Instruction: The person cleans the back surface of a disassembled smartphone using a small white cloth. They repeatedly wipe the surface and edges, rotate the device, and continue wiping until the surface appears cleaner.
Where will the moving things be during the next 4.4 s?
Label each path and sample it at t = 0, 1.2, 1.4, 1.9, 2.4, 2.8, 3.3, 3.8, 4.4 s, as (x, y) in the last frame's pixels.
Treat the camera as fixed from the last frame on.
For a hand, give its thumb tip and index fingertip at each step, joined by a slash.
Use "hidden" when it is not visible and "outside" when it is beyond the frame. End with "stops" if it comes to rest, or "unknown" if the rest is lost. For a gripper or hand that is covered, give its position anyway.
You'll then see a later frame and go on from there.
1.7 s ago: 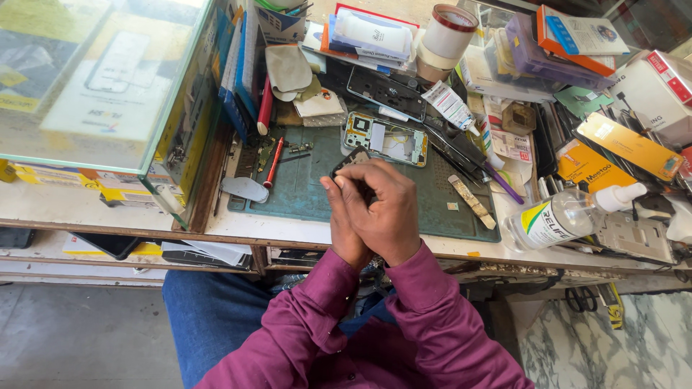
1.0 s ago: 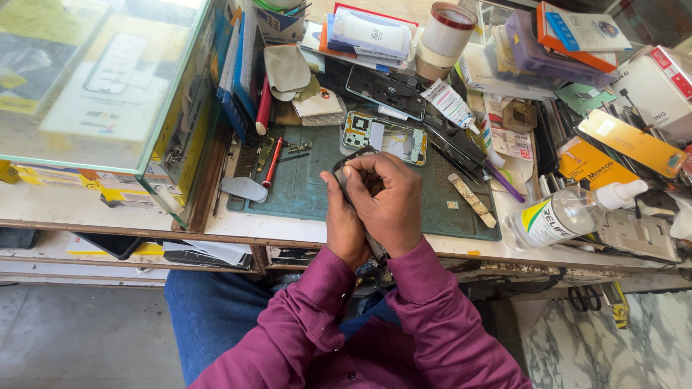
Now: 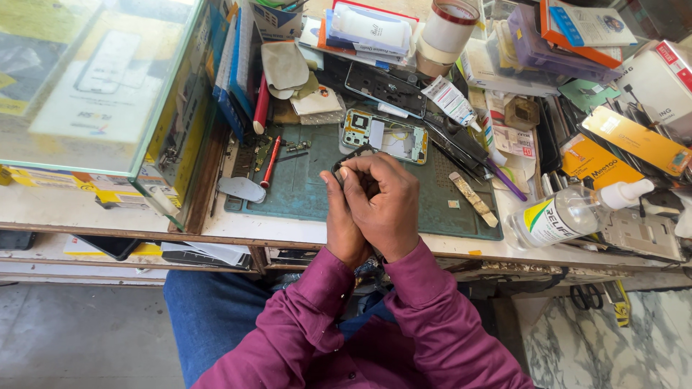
disassembled smartphone with grey metal plate and black rim: (368, 202) (382, 215) stops
left hand: (322, 176)/(373, 161) (332, 165)/(394, 165) (337, 166)/(388, 168) (346, 169)/(376, 166) (346, 174)/(380, 171) (349, 173)/(385, 169) stops
right hand: (347, 171)/(349, 166) (364, 171)/(369, 166) (365, 170)/(370, 164) (369, 161)/(375, 160) (371, 167)/(380, 168) (369, 169)/(375, 168) (368, 173)/(372, 171) (368, 171)/(375, 170) (366, 167)/(376, 175)

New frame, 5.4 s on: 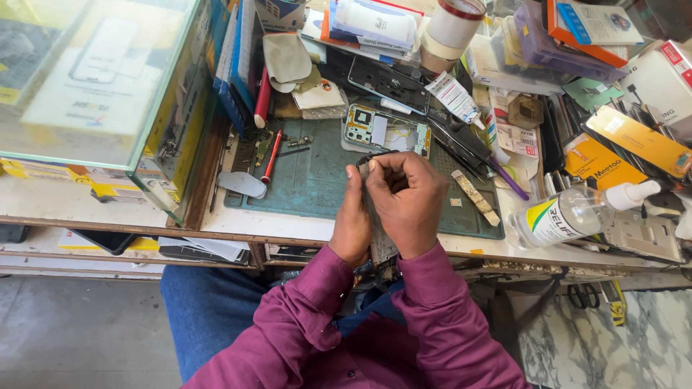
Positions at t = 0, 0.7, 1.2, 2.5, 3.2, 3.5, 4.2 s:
left hand: (347, 171)/(386, 163) (346, 170)/(385, 165) (344, 161)/(405, 172) (352, 169)/(383, 168) (353, 178)/(398, 178) (351, 179)/(398, 178) (355, 184)/(396, 173)
right hand: (371, 163)/(378, 165) (369, 165)/(373, 162) (376, 164)/(380, 160) (374, 163)/(384, 165) (374, 170)/(383, 179) (368, 176)/(376, 177) (377, 173)/(387, 182)

